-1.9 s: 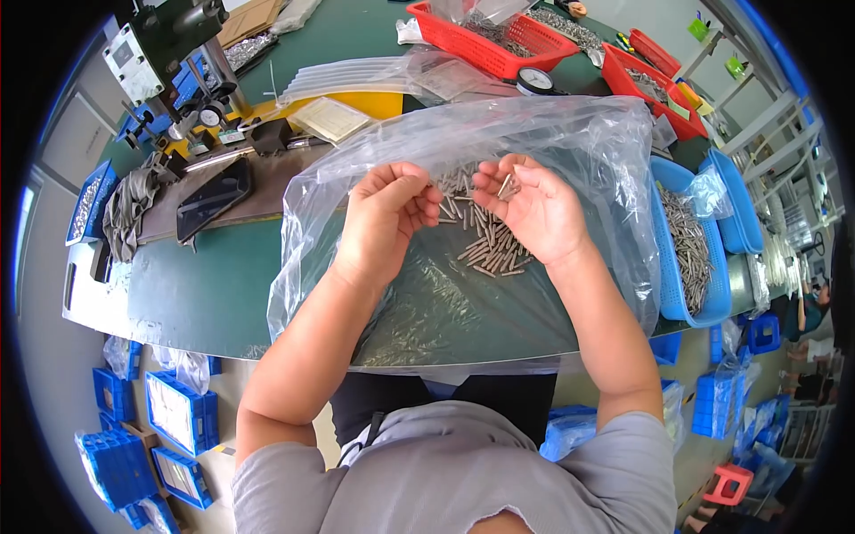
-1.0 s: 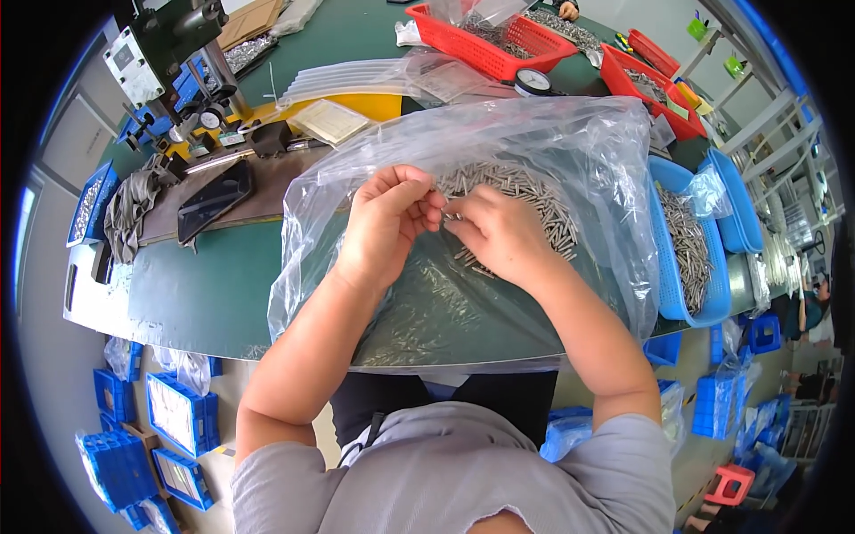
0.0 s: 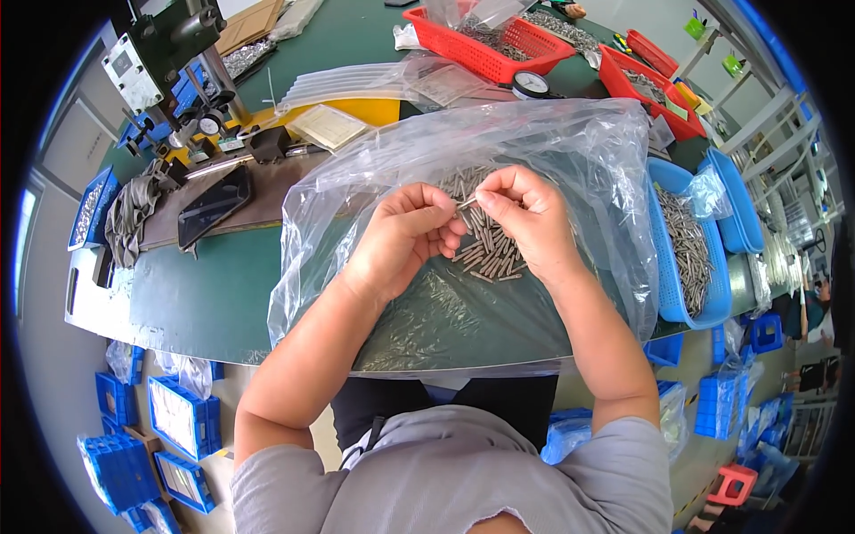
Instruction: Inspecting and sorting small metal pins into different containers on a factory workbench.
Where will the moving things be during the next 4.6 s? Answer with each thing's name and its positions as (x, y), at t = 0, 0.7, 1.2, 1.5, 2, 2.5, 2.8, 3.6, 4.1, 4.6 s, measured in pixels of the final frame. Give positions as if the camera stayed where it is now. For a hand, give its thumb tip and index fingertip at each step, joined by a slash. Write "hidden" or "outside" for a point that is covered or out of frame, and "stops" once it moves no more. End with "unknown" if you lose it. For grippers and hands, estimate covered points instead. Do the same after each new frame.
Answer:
thin metal gauge rod: (457, 208) (457, 210) (456, 213) (451, 202) (453, 204) (459, 216) (458, 219) (438, 197) (427, 201) (418, 204)
small handful of metal pins: hidden hidden hidden (496, 207) hidden hidden hidden (515, 193) hidden hidden
left hand: (446, 200)/(448, 206) (446, 202)/(450, 206) (445, 203)/(450, 207) (426, 188)/(430, 189) (431, 189)/(435, 192) (449, 203)/(453, 209) (450, 206)/(454, 209) (421, 187)/(425, 189) (411, 190)/(415, 190) (407, 191)/(411, 196)
right hand: (484, 195)/(483, 192) (478, 199)/(479, 199) (475, 200)/(471, 204) (502, 181)/(491, 182) (464, 240)/(466, 233) (492, 200)/(485, 199) (480, 209)/(477, 208) (521, 172)/(509, 168) (461, 235)/(462, 233) (452, 221)/(460, 217)

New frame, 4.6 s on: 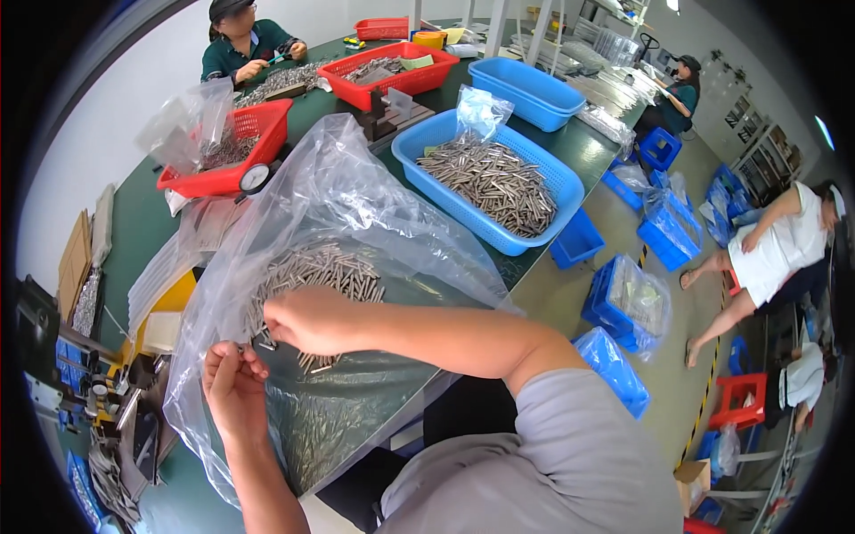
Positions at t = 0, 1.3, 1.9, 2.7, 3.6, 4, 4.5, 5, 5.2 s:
thin metal gauge rod: (243, 347) (267, 337) (252, 331) (259, 330) hidden hidden (246, 320) (253, 326) (262, 327)
small metal pin: hidden hidden hidden (290, 356) (280, 322) (293, 300) hidden hidden hidden
left hand: (229, 345)/(234, 346) (258, 335)/(263, 334) (234, 333)/(238, 331) (236, 332)/(239, 333) (266, 330)/(268, 326) (272, 317)/(275, 321) (233, 327)/(240, 327) (236, 328)/(242, 328) (245, 328)/(249, 329)
right hand: (280, 335)/(285, 325) (270, 319)/(276, 325) (289, 339)/(286, 331) (302, 348)/(301, 342) (282, 316)/(284, 312) (293, 289)/(298, 292) (288, 299)/(286, 297) (300, 334)/(296, 326) (292, 312)/(292, 308)

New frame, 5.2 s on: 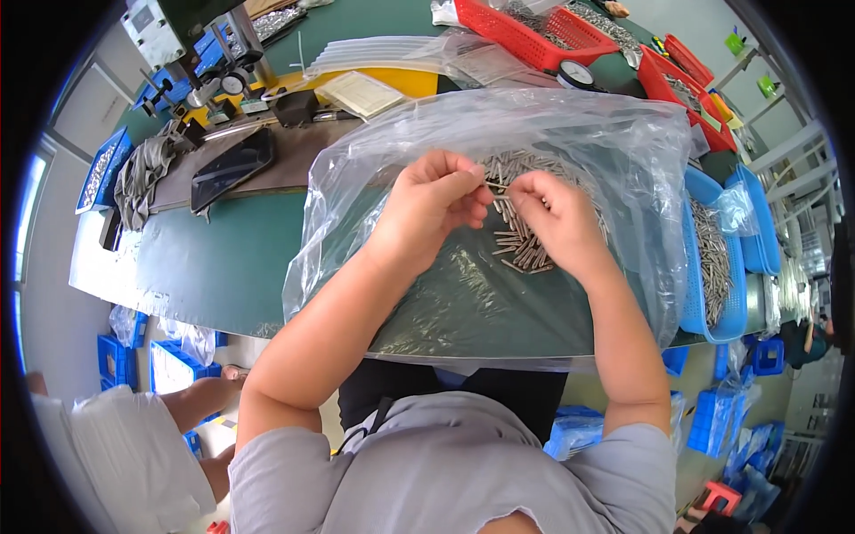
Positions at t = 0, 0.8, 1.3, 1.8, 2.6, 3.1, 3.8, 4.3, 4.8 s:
small metal pin: hidden hidden hidden hidden hidden (493, 231) (501, 201) stops
left hand: (475, 169)/(476, 175) (489, 192)/(492, 195) (479, 189)/(481, 189) (481, 183)/(483, 184) (461, 161)/(465, 164) (462, 161)/(465, 165) (471, 175)/(475, 178) (482, 184)/(487, 192) unknown
right hand: (517, 198)/(517, 194) (510, 203)/(509, 203) (521, 192)/(521, 193) (730, 213)/(732, 213) (539, 256)/(533, 234) (506, 241)/(505, 231) (515, 204)/(509, 193) (507, 198)/(506, 191) (506, 193)/(505, 197)

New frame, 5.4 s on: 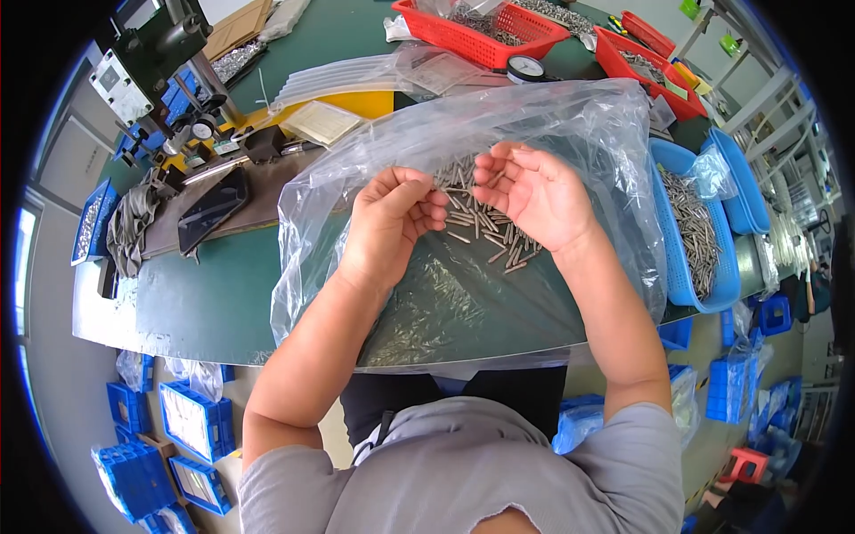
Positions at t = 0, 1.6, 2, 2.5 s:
thin metal gauge rod: (442, 188) (455, 198) (463, 207) (450, 197)
left hand: (421, 177)/(426, 180) (438, 188)/(442, 192) (452, 197)/(456, 201) (436, 187)/(445, 191)
right hand: (513, 149)/(496, 150) (486, 194)/(477, 183) (480, 184)/(474, 174) (477, 186)/(465, 183)

